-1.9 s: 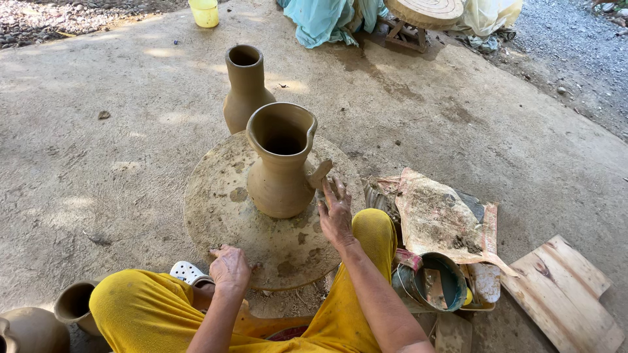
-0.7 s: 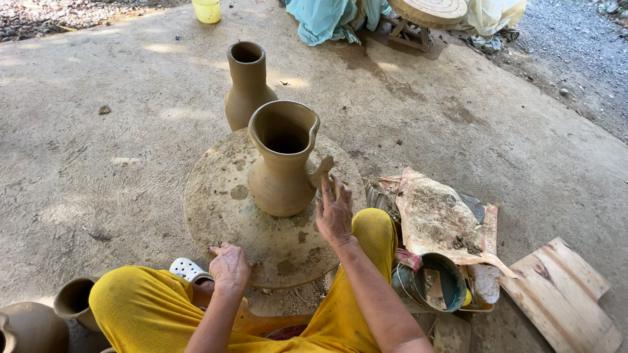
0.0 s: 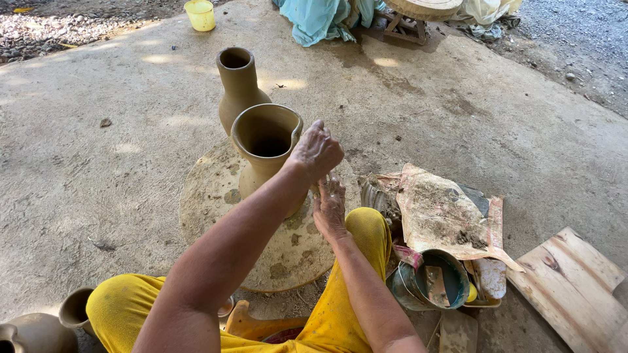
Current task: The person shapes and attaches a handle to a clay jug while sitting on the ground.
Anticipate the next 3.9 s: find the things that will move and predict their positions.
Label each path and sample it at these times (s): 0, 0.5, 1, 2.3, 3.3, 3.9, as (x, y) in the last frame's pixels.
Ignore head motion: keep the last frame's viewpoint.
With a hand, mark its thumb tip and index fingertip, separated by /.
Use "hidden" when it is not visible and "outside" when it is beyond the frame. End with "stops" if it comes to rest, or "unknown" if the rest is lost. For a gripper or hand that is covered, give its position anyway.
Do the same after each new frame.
left hand: (323, 157)/(318, 157) (321, 152)/(332, 145) (317, 162)/(320, 160) (316, 164)/(314, 163) (314, 164)/(319, 157) (313, 170)/(320, 157)
right hand: (316, 195)/(320, 171) (317, 197)/(318, 177) (312, 197)/(317, 181) (306, 196)/(316, 178) (313, 195)/(318, 178) (309, 181)/(313, 174)

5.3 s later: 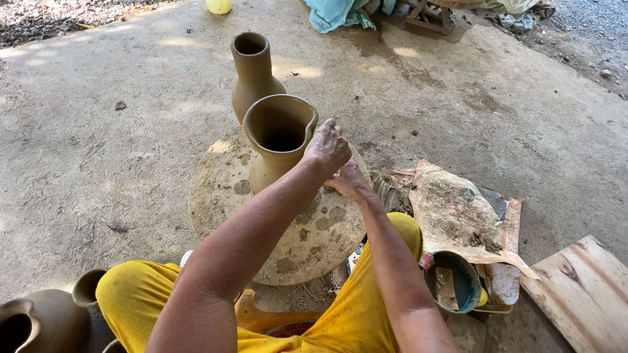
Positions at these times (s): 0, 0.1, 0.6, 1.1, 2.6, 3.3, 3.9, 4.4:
left hand: (327, 166)/(328, 157) (324, 168)/(329, 154) (323, 169)/(347, 140) (324, 172)/(350, 141) (252, 250)/(247, 237) (225, 243)/(219, 232) (227, 246)/(222, 240) (227, 246)/(224, 239)
right hand: (318, 182)/(325, 158) (320, 184)/(327, 155) (318, 178)/(337, 160) (314, 174)/(331, 157) (338, 187)/(338, 162) (343, 198)/(349, 187) (304, 193)/(329, 173) (305, 185)/(327, 170)

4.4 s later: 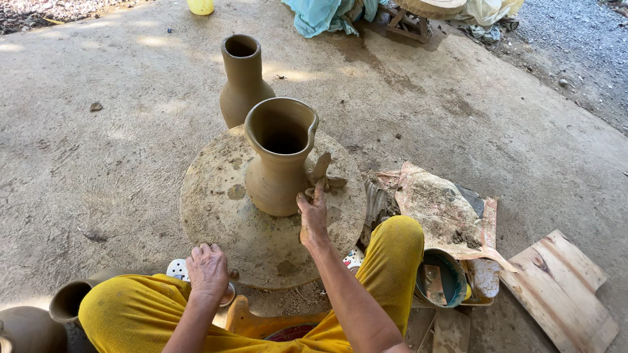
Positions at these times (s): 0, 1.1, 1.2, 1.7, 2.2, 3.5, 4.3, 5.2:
left hand: (215, 262)/(212, 254) (282, 252)/(275, 225) (306, 261)/(289, 226) (331, 237)/(293, 198) (320, 238)/(281, 202) (303, 225)/(273, 192) (292, 193)/(281, 186) (291, 196)/(282, 184)
right hand: (298, 196)/(319, 180) (327, 185)/(333, 162) (323, 186)/(325, 165) (309, 190)/(309, 173) (295, 193)/(297, 177) (291, 194)/(291, 181) (298, 224)/(296, 197) (290, 205)/(303, 186)

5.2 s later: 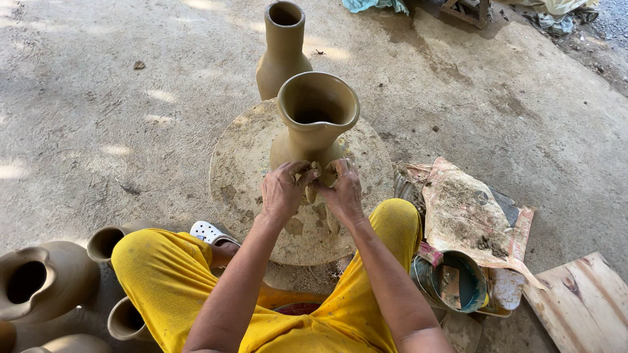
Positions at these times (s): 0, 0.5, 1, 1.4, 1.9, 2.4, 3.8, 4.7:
left hand: (312, 177)/(305, 164) (312, 175)/(305, 164) (312, 176)/(305, 164) (313, 175)/(306, 165) (313, 177)/(306, 164) (310, 174)/(306, 164) (255, 235)/(256, 236) (309, 246)/(305, 247)
right hand: (311, 186)/(326, 169) (306, 190)/(330, 174) (309, 192)/(335, 167) (305, 197)/(333, 170) (304, 199)/(329, 172) (330, 200)/(332, 179) (331, 218)/(340, 194) (352, 190)/(352, 177)

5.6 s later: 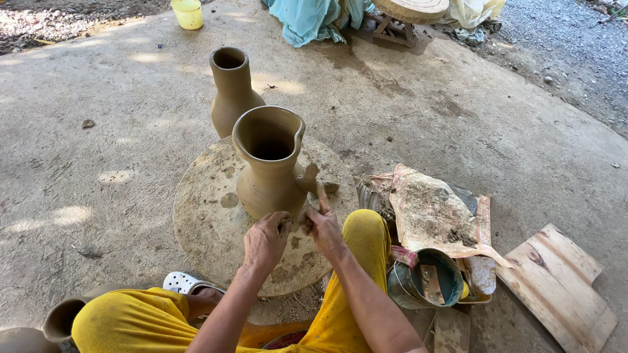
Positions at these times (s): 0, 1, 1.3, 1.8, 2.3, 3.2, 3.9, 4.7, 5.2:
round pottery wheel: (265, 213) (265, 213) (265, 213) (265, 213) (265, 211) (269, 211) (270, 214) (274, 202) (274, 202)
lump of wet clay: (331, 187) (331, 187) (331, 187) (331, 187) (331, 187) (331, 187) (331, 187) (338, 218) (292, 299)
left hand: (284, 228)/(284, 213) (275, 230)/(271, 221) (276, 230)/(273, 221) (274, 234)/(270, 226) (225, 272)/(214, 246) (221, 272)/(211, 253) (198, 264)/(195, 241) (272, 289)/(269, 277) (285, 285)/(289, 274)
right hand: (309, 206)/(320, 184) (310, 204)/(319, 179) (309, 199)/(318, 180) (319, 196)/(319, 170) (314, 209)/(314, 186) (325, 189)/(328, 170) (322, 245)/(324, 230) (331, 221)/(330, 206) (303, 306)/(302, 267)

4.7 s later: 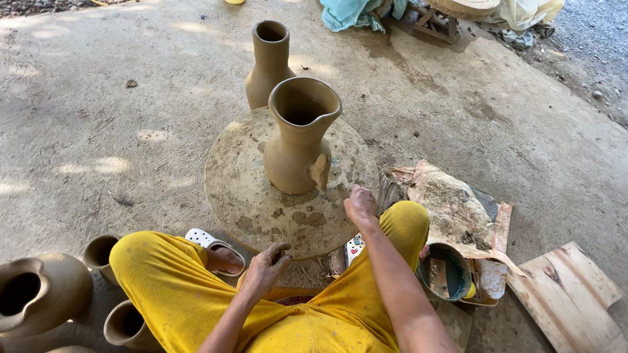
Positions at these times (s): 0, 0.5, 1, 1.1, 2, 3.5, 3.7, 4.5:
lump of wet clay: (357, 196) (309, 257) (323, 245) (313, 237) (321, 241) (377, 235) (359, 234) (311, 221)
left hand: (287, 254)/(285, 245) (299, 253)/(304, 244) (308, 259)/(292, 226) (311, 269)/(295, 227) (312, 259)/(310, 227) (334, 248)/(311, 209) (334, 254)/(333, 229) (313, 244)/(310, 227)
right hand: (349, 201)/(350, 187) (315, 272)/(318, 237) (318, 246)/(316, 228) (321, 251)/(322, 221) (329, 248)/(324, 232) (358, 257)/(363, 240) (357, 253)/(359, 236) (323, 249)/(325, 235)

